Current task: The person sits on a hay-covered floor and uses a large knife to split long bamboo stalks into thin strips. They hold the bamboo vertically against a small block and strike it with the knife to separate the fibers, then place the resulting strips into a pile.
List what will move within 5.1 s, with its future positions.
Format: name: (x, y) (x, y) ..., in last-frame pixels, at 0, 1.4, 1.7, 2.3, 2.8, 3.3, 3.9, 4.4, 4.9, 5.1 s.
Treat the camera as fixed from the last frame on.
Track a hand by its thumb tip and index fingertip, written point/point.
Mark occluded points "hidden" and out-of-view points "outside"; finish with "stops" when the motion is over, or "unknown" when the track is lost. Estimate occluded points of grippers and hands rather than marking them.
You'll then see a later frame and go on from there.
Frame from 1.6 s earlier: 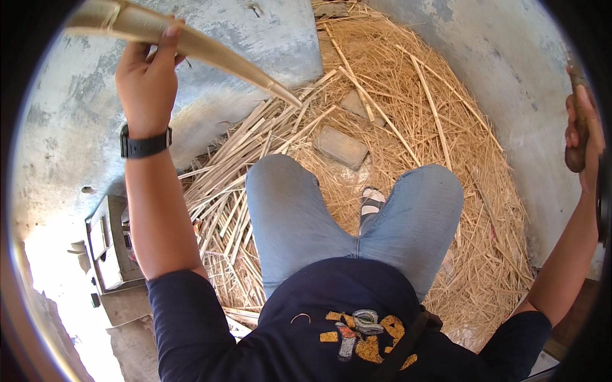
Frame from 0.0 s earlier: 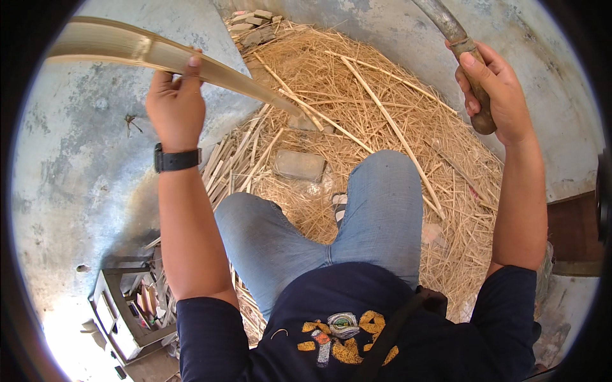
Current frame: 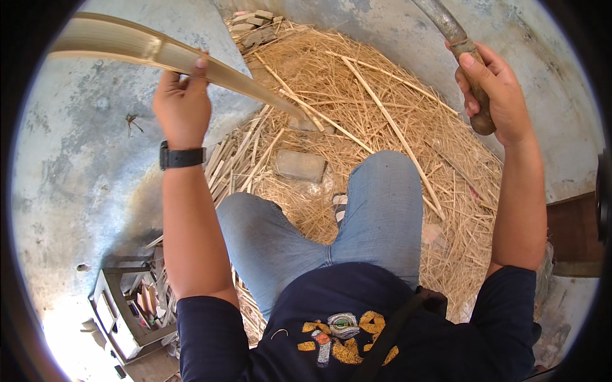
long split bamboo stalk: (212, 72) (244, 28) (248, 26) (254, 18) (254, 20) (257, 19) (260, 17) (256, 17) (272, 69) (274, 80)
large wooden-handled knife: (461, 46) hidden hidden hidden hidden hidden hidden hidden (531, 20) (495, 17)
left hand: (204, 58)/(203, 52) (251, 31)/(249, 32) (254, 31)/(251, 32) (263, 29)/(259, 28) (262, 29)/(259, 26) (265, 27)/(261, 29) (268, 27)/(264, 26) (267, 27)/(263, 26) (265, 10)/(254, 18) (271, 23)/(260, 37)

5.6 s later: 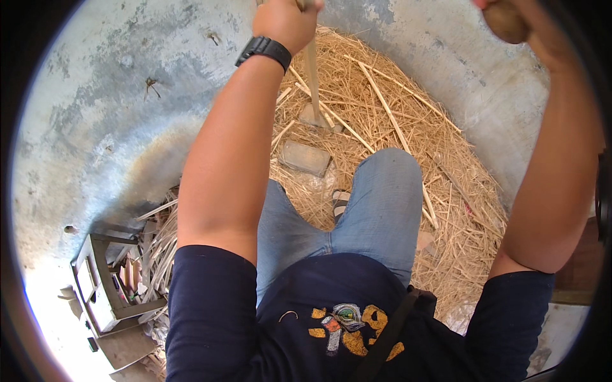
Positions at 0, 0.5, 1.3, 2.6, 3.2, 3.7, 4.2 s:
long split bamboo stalk: (311, 62) (320, 2) (322, 46) (313, 42) (316, 44) outside (325, 32)
large wooden-handled knife: (505, 21) hidden (527, 10) outside (469, 11) hidden (528, 13)
left hand: (324, 6)/(303, 12) (319, 13)/(308, 20) outside/(311, 4) (322, 11)/outside (323, 14)/outside (316, 8)/(306, 11) outside

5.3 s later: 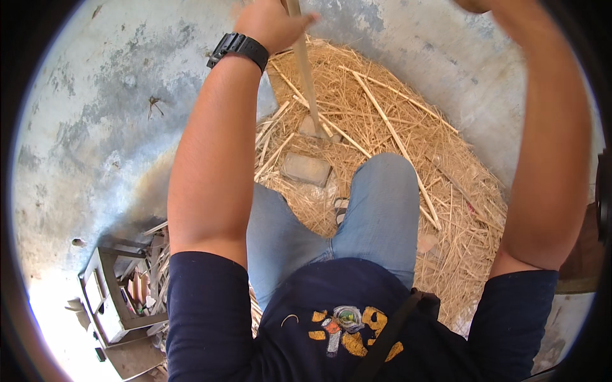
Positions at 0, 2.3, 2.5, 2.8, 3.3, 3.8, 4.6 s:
long split bamboo stalk: (302, 59) (320, 56) (299, 56) (297, 30) outside (283, 37) (299, 54)
left hand: (314, 17)/(290, 12) outside/(296, 0) (309, 0)/(285, 0) (311, 39)/(281, 28) (293, 11)/(281, 21) (298, 58)/(261, 36) (306, 3)/(283, 5)

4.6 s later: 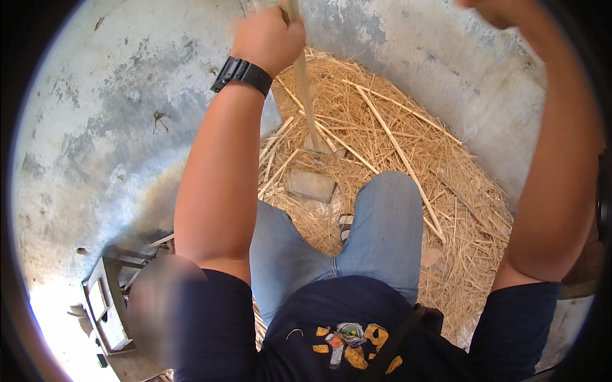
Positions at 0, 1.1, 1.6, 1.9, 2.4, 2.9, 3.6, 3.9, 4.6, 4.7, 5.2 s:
long split bamboo stalk: (301, 74) (304, 41) (281, 23) (292, 5) (306, 57) (297, 78) (298, 17) (324, 50) (304, 64) (312, 63) (293, 35)
large wooden-handled knife: (495, 17) hidden outside hidden (491, 4) (447, 6) outside (442, 32) (491, 17) (425, 31) outside
left hand: (307, 22)/(284, 23) (293, 73)/(256, 51) (292, 31)/(285, 36) (317, 10)/outside (319, 54)/(297, 41) (298, 54)/(283, 49) (305, 30)/(298, 33) (316, 61)/(282, 44) outside/(294, 3) (309, 38)/(273, 25) (302, 46)/(292, 48)

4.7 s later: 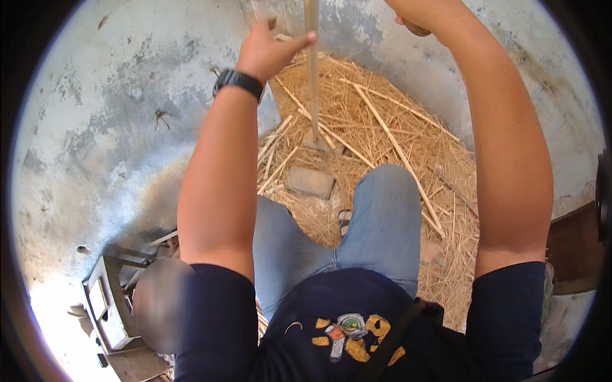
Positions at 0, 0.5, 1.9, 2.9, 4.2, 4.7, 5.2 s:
long split bamboo stalk: (312, 57) (293, 34) (308, 73) (309, 46) hidden (294, 75) (302, 91)
large wooden-handled knife: (417, 27) outside hidden hidden hidden hidden hidden
left hand: (308, 36)/(273, 24) (301, 44)/(291, 46) (277, 84)/(240, 64) (311, 30)/(279, 23) (186, 257)/(190, 259) (187, 267)/(191, 269) (194, 268)/(196, 270)

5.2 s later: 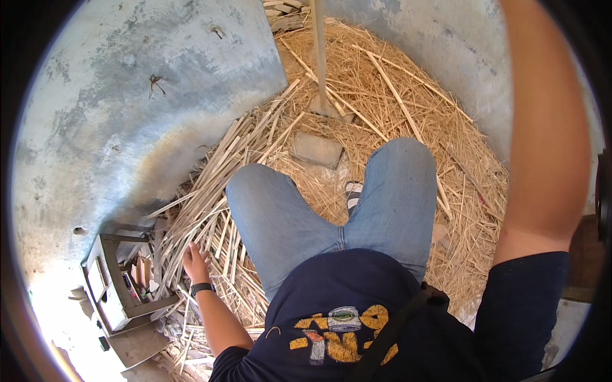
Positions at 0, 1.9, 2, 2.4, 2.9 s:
long split bamboo stalk: (318, 46) hidden (318, 39) (319, 3) (328, 11)

